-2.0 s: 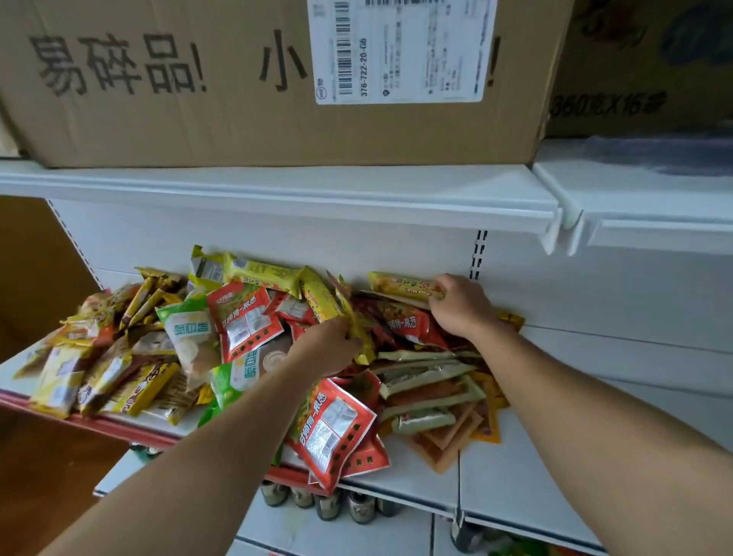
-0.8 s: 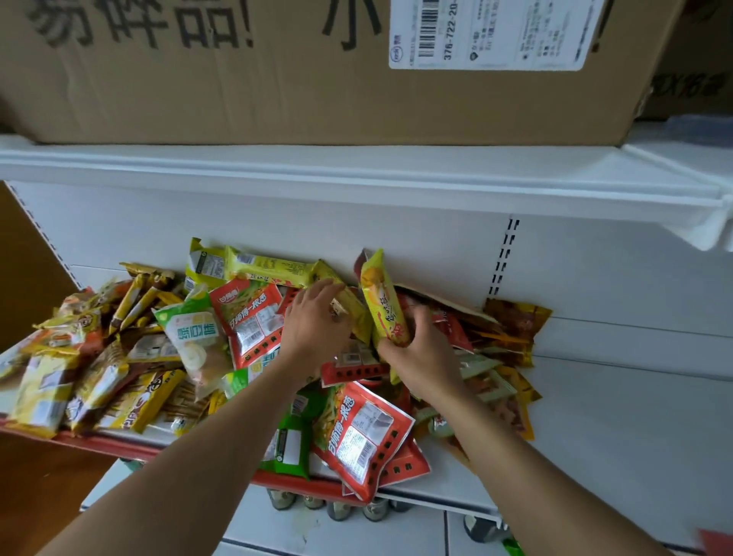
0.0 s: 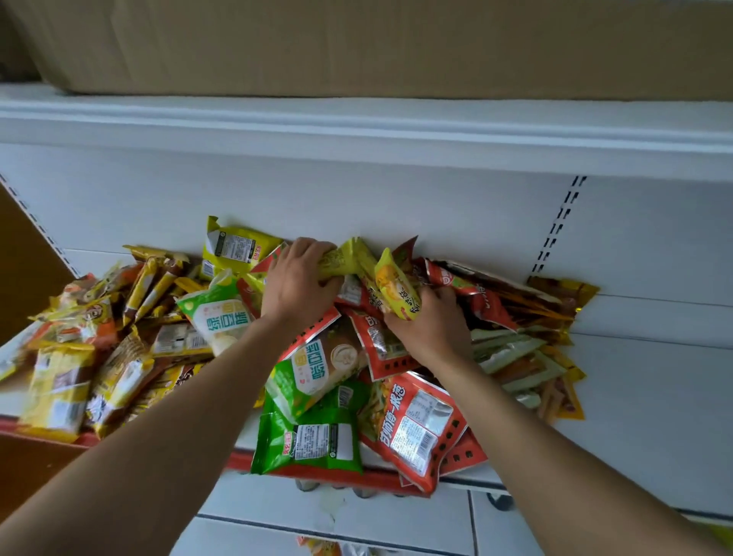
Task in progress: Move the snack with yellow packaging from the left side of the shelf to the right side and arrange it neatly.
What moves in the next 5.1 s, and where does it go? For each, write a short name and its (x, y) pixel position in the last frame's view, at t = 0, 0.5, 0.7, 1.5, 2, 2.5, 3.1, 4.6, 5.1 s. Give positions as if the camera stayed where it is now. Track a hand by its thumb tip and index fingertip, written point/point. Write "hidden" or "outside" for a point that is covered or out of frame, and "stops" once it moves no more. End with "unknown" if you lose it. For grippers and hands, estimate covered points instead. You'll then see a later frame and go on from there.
long yellow snack pack: (396, 289) (437, 286) (414, 304) (407, 302) (429, 294) (431, 299) (639, 299) outside outside
long yellow snack pack: (326, 260) (350, 232) (355, 242) (341, 248) (331, 242) (355, 268) (458, 265) outside outside
long yellow snack pack: (369, 269) (369, 269) (369, 269) (369, 269) (385, 268) (378, 231) (497, 244) outside outside
left hand: (337, 278)/(330, 245) (364, 245)/(349, 220) (370, 252)/(352, 228) (359, 257)/(341, 234) (351, 245)/(330, 231) (403, 235)/(360, 234) (516, 247)/(475, 223) outside outside
right hand: (384, 308)/(410, 294) (407, 291)/(427, 280) (393, 327)/(417, 307) (393, 322)/(398, 311) (404, 307)/(411, 296) (384, 292)/(390, 275) (551, 269)/(534, 275) outside outside

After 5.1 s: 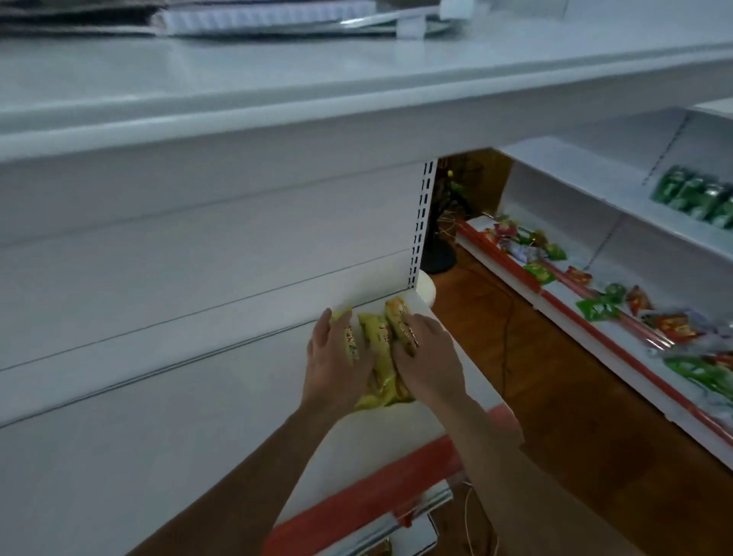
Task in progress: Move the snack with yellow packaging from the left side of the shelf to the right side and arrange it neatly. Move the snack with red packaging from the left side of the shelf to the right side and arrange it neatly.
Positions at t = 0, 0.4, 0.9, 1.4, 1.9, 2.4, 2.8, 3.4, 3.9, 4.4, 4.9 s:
long yellow snack pack: (403, 330) (409, 314) (409, 302) (432, 313) stops
long yellow snack pack: (347, 347) (367, 327) (369, 328) (379, 324) stops
long yellow snack pack: (379, 355) (393, 335) (395, 335) (405, 325) stops
left hand: (372, 342)/(344, 308) (402, 340)/(386, 310) (408, 328)/(397, 304) (191, 416)/(187, 393) unknown
right hand: (397, 337)/(402, 311) (408, 322)/(406, 313) (406, 314)/(408, 303) (268, 350)/(271, 322) outside outside outside outside unknown

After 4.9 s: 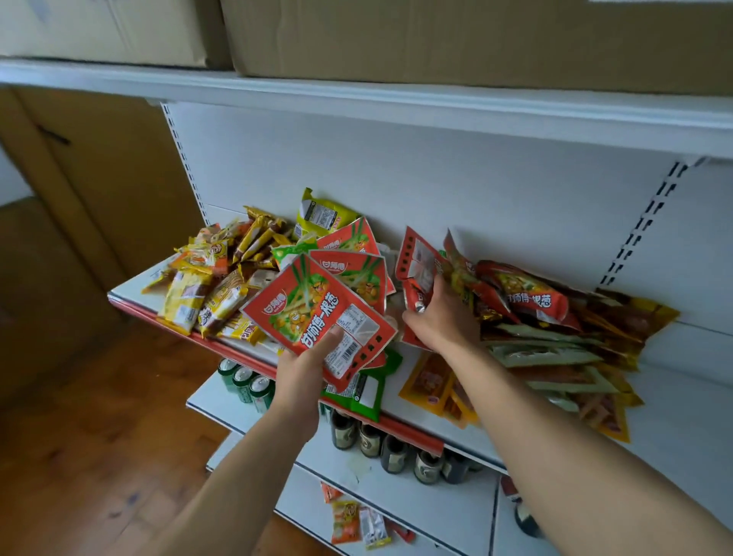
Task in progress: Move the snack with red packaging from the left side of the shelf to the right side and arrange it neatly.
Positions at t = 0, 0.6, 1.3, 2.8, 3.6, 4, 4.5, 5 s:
bunch of red snack packets: (322, 316) (345, 307) (357, 293) outside outside outside outside outside
bunch of red snack packets: (418, 273) (436, 244) (450, 214) outside outside outside outside outside
left hand: (343, 331)/(334, 326) (365, 322)/(361, 318) (378, 307)/(367, 305) outside outside outside outside outside
right hand: (401, 304)/(432, 275) (429, 266)/(438, 282) (450, 232)/(454, 245) outside outside outside outside outside

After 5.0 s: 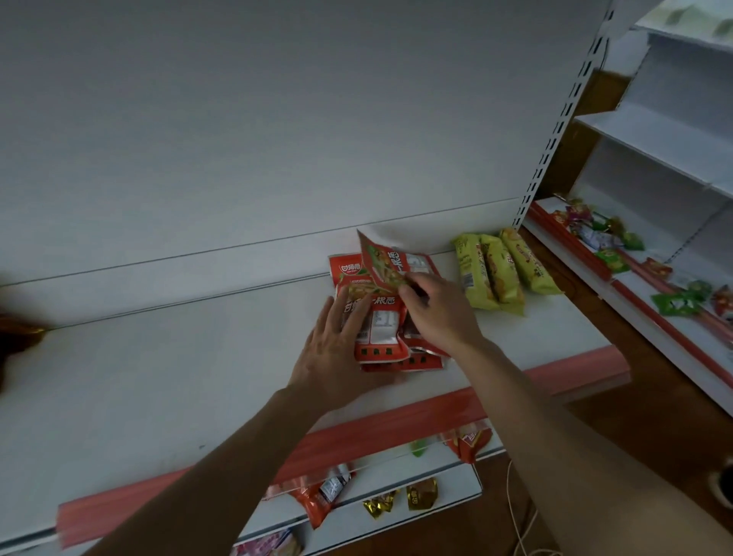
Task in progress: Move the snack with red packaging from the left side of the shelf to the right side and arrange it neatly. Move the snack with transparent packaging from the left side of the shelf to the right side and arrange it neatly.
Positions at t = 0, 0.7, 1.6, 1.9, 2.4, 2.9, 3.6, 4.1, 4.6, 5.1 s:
bunch of red snack packets: (378, 323) (374, 300) (383, 289) stops
bunch of red snack packets: (394, 267) (400, 261) (416, 265) stops
clear snack packet with pale green border: hidden hidden hidden outside outside outside outside outside (46, 322) (85, 375)
small orange-bordered snack packet: hidden hidden hidden hidden hidden hidden hidden hidden (32, 389) (74, 398)
left hand: (403, 370)/(363, 289) (401, 325)/(343, 251) (266, 312)/(255, 285) (38, 402)/(26, 371) outside outside outside outside outside (43, 432)/(36, 379)
right hand: (401, 283)/(400, 285) (393, 303)/(399, 287) (318, 271)/(321, 257) (140, 321)/(147, 301) outside outside outside outside (65, 373)/(72, 380) (108, 386)/(140, 341)

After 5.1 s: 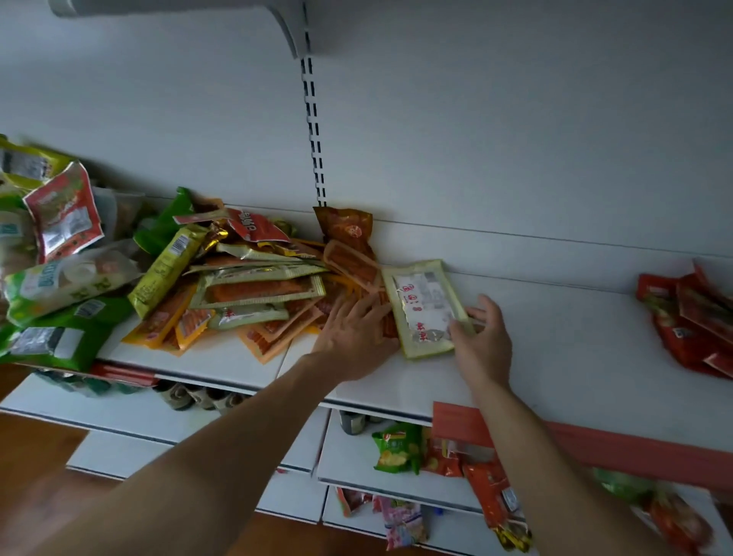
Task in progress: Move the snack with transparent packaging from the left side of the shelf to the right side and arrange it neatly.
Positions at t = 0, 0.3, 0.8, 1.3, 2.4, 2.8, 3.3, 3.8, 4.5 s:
clear snack packet with pale green border: (425, 307) (422, 301) (274, 258) (144, 266) (169, 273) (169, 239) (191, 204) (232, 168) (510, 204)
bunch of clear green-bordered snack packets: (257, 288) (257, 288) (257, 288) (257, 288) (241, 259) (254, 204) (315, 181) (370, 198) (572, 254)
small orange-bordered snack packet: (387, 321) (391, 338) (391, 321) stops
left hand: (402, 339)/(388, 296) (392, 323)/(388, 297) (282, 274)/(277, 265) (151, 268)/(149, 265) (172, 284)/(186, 285) (183, 257)/(183, 248) (206, 210)/(211, 199) (249, 181)/(252, 168) (563, 256)/(564, 246)
right hand: (454, 322)/(477, 295) (461, 321)/(454, 301) (329, 292)/(333, 273) (224, 318)/(238, 250) (249, 268)/(249, 236) (272, 216)/(279, 218) (330, 183)/(325, 196) (413, 191)/(374, 194) (602, 235)/(567, 243)

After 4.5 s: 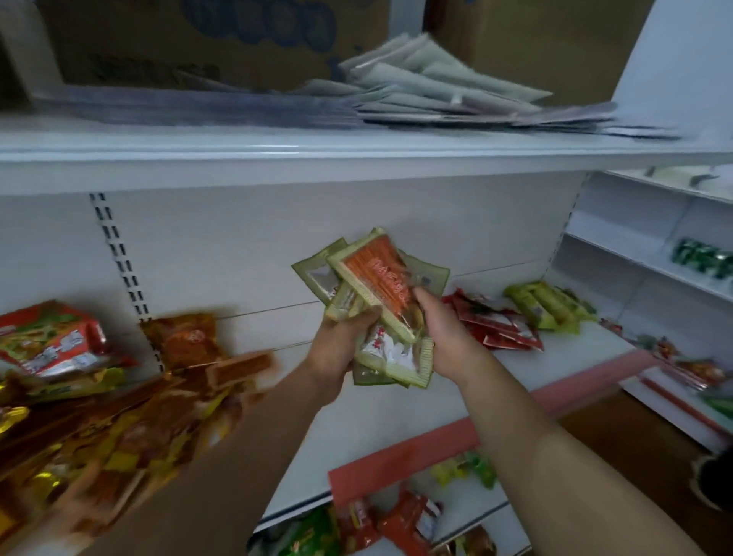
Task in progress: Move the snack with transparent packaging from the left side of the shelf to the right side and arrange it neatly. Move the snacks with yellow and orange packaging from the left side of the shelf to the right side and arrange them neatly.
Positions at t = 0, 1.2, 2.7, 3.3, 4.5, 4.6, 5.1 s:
clear snack packet with pale green border: (334, 281) (402, 320) (316, 347) stops
bunch of clear green-bordered snack packets: (387, 304) (456, 328) (299, 366) stops
yellow and orange foil snack packet: (183, 339) (183, 339) (183, 339) (183, 339) (271, 362) (258, 377) (253, 374)
yellow and orange foil snack packet: (160, 424) (160, 424) (175, 435) (70, 426) (172, 416) (172, 416) (198, 391)
left hand: (382, 306)/(381, 298) (432, 342)/(407, 318) (144, 476)/(138, 452) (71, 470)/(81, 490) (149, 470)/(127, 437) (150, 470)/(136, 438) (118, 443)/(105, 415)
right hand: (400, 284)/(382, 294) (424, 316)/(423, 316) (247, 412)/(241, 394) (225, 419)/(234, 386) (274, 349)/(277, 352) (260, 368)/(261, 370) (204, 404)/(224, 384)

